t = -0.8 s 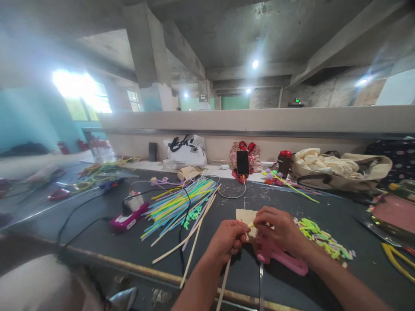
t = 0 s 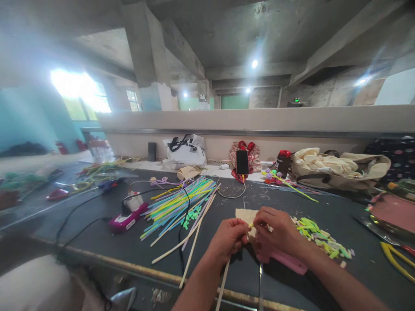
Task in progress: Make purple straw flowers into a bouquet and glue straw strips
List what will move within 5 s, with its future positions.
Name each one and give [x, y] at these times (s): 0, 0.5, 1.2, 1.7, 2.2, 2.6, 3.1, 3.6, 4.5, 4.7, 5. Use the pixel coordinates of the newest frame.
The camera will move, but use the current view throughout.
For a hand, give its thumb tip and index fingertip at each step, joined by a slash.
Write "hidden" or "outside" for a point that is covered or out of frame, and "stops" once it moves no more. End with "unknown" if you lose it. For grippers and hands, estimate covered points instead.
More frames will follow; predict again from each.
left hand: [249, 228]/[248, 232] [249, 229]/[248, 233] [249, 231]/[248, 233] [249, 226]/[248, 233] [250, 227]/[248, 235] [246, 223]/[247, 229] [247, 224]/[248, 230] [249, 222]/[248, 230] [250, 226]/[248, 234] [246, 219]/[252, 233] [252, 225]/[251, 232]
right hand: [259, 225]/[258, 230] [259, 225]/[259, 230] [259, 225]/[257, 230] [257, 225]/[256, 230] [257, 226]/[255, 231] [261, 216]/[255, 216] [253, 223]/[249, 221] [251, 222]/[250, 227] [251, 226]/[248, 227] [253, 225]/[253, 226] [254, 221]/[255, 222]

